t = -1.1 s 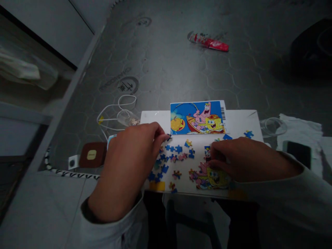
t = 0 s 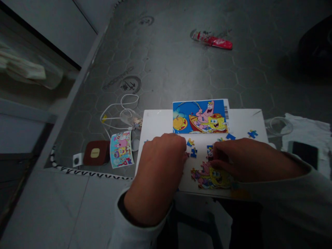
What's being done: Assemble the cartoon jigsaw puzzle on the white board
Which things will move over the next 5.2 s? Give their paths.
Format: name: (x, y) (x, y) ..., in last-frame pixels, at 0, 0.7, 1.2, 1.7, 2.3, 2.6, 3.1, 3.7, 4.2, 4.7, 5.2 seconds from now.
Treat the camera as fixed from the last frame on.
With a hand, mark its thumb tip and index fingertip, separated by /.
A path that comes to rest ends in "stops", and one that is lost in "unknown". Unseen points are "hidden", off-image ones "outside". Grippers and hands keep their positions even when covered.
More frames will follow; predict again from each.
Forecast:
pink jigsaw piece: hidden hidden hidden (193, 162) (204, 157) (205, 158) hidden hidden hidden (201, 163) (203, 161)
left hand: (180, 152)/(179, 153) (179, 155)/(188, 161) (182, 154)/(181, 156) (185, 153)/(188, 156) (196, 150)/(202, 152) (197, 149)/(202, 152) (193, 159)/(201, 162) (193, 158)/(201, 162) (190, 157)/(193, 159) (193, 157)/(195, 162) (195, 155)/(203, 156)

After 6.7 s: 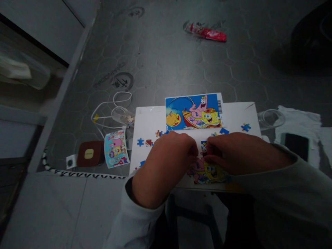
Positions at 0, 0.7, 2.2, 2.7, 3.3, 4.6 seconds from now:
left hand: (190, 153)/(194, 156) (188, 154)/(189, 153) (161, 136)/(161, 137) (159, 129)/(159, 130) (157, 134)/(157, 136) (146, 134)/(149, 135)
right hand: (207, 155)/(214, 155) (204, 157)/(210, 159) (219, 149)/(225, 152) (218, 149)/(226, 152) (218, 149)/(225, 152) (212, 152)/(225, 154)

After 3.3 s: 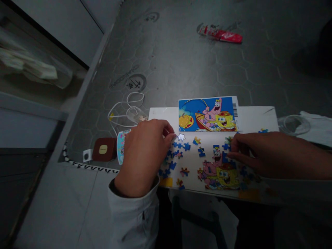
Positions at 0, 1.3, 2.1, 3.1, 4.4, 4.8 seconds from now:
left hand: (170, 134)/(170, 136) (160, 134)/(162, 135) (149, 135)/(157, 135) (151, 135)/(156, 136) (151, 135)/(164, 132) (155, 137)/(165, 137)
right hand: (231, 153)/(239, 158) (224, 156)/(238, 159) stops

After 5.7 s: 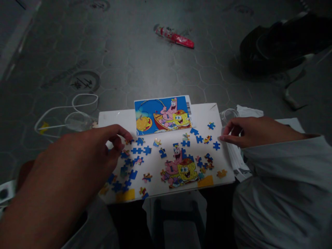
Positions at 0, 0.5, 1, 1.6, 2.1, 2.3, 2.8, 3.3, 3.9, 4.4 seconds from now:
left hand: (116, 143)/(122, 142) (116, 144)/(124, 142) (123, 142)/(125, 142) (123, 142)/(127, 144) (126, 143)/(131, 141) (127, 142)/(132, 142) (154, 152)/(156, 147) (153, 152)/(155, 152) stops
right hand: (217, 136)/(227, 134) (212, 142)/(217, 138) unknown

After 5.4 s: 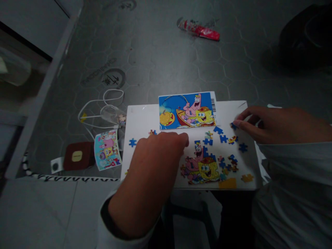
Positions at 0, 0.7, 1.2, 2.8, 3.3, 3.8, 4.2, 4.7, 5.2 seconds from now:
red and white jigsaw piece: hidden hidden hidden (142, 143) (141, 143) (152, 143) (162, 144) (174, 146) (180, 159)
left hand: (174, 146)/(180, 147) (160, 133)/(170, 128) (161, 139)/(175, 127) (134, 145)/(138, 140) (136, 145)/(140, 142) (143, 144)/(152, 141) (147, 139)/(155, 139) (169, 148)/(169, 150) (168, 154)/(172, 158)
right hand: (233, 123)/(238, 123) (235, 122)/(230, 118) (225, 125)/(217, 115) unknown

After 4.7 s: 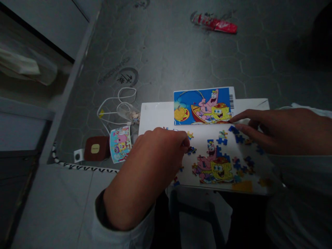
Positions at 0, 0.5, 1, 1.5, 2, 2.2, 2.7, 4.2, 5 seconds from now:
red and white jigsaw piece: (186, 144) (192, 157) (191, 152) (195, 156) (198, 162) hidden hidden hidden hidden
left hand: (182, 146)/(181, 148) (180, 152)/(183, 155) (182, 147)/(185, 152) (186, 152)/(190, 157) (187, 157)/(195, 161) (185, 160)/(192, 166) (187, 158)/(194, 163) (191, 165)/(191, 171) (197, 164)/(197, 170)
right hand: (237, 126)/(234, 122) (235, 126)/(234, 122) (235, 125)/(230, 125) (236, 125)/(229, 124) (234, 126)/(229, 123) (235, 126)/(232, 122) (236, 127)/(232, 122) (235, 128)/(231, 121) (211, 154)/(225, 159)

